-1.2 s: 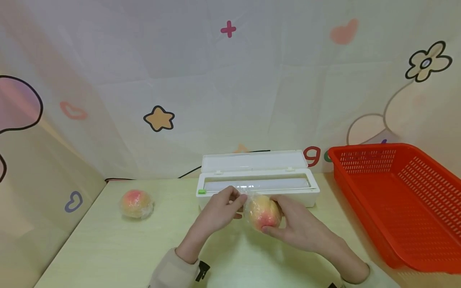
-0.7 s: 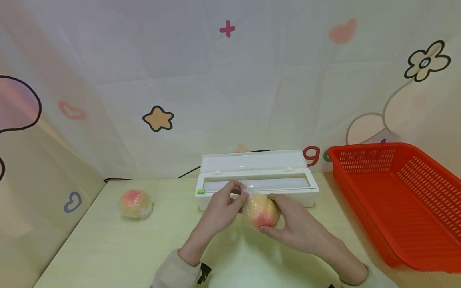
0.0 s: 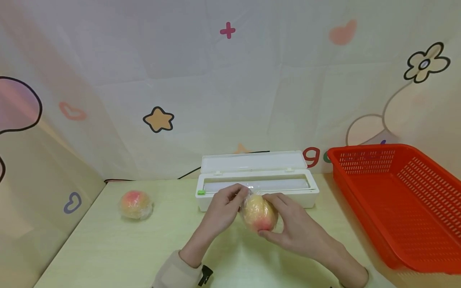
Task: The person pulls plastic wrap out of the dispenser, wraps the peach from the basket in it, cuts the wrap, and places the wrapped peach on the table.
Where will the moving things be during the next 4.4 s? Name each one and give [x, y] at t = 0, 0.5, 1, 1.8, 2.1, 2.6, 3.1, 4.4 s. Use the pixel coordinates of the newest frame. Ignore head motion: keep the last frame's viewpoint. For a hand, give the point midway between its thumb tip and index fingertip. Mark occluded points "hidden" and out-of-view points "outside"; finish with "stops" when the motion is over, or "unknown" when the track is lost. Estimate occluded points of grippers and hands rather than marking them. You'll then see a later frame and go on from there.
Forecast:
peach in plastic wrap: [260, 213] [262, 212] [262, 210] [263, 209] [258, 206] [248, 190] [249, 189] [260, 193]
left hand: [250, 189] [254, 188] [262, 203] [263, 205] [260, 202] [249, 184] [248, 183] [257, 187]
right hand: [259, 212] [260, 210] [260, 208] [261, 209] [261, 205] [270, 202] [267, 195] [268, 188]

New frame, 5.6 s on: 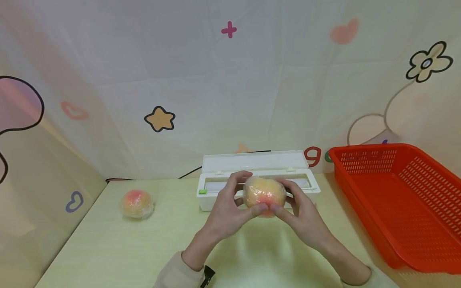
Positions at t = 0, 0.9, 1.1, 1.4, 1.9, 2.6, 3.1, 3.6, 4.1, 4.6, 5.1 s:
peach in plastic wrap: [264, 196] [265, 202] [266, 205] [265, 205] [268, 196] [262, 199] [262, 197] [259, 204] [224, 212] [181, 206] hidden
left hand: [259, 187] [263, 189] [264, 189] [260, 183] [257, 186] [258, 187] [262, 189] [263, 201] [230, 208] [188, 203] unknown
right hand: [270, 189] [271, 195] [270, 196] [270, 193] [274, 187] [269, 191] [269, 190] [264, 198] stops

